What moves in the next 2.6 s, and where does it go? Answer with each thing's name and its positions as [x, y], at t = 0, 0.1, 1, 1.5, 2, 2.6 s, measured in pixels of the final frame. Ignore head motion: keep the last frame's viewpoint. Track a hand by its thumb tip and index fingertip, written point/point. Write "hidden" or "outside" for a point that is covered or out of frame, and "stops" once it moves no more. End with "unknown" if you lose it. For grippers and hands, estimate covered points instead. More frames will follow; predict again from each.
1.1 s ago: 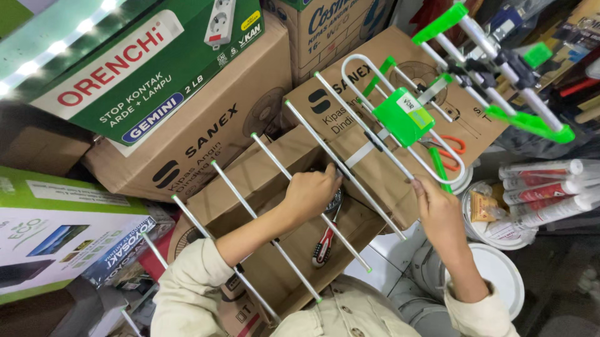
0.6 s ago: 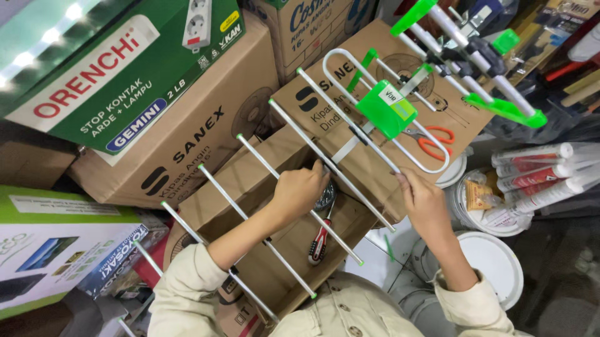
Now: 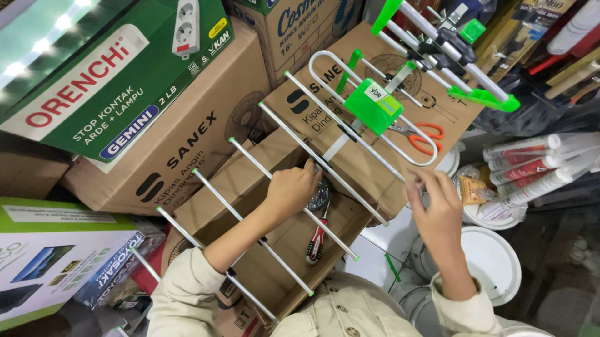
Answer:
silver and green TV antenna: [326, 158] [326, 159] [329, 160] [338, 148] [345, 137] [344, 135]
left hand: [321, 174]/[309, 163] [321, 173]/[308, 163] [291, 187]/[272, 178] [300, 203]/[287, 193] [312, 188]/[299, 184] [313, 186]/[300, 183]
right hand: [404, 186]/[409, 172] [379, 214]/[385, 192] [375, 206]/[376, 198] [388, 192]/[388, 187] [397, 183]/[405, 170] [364, 206]/[365, 199]

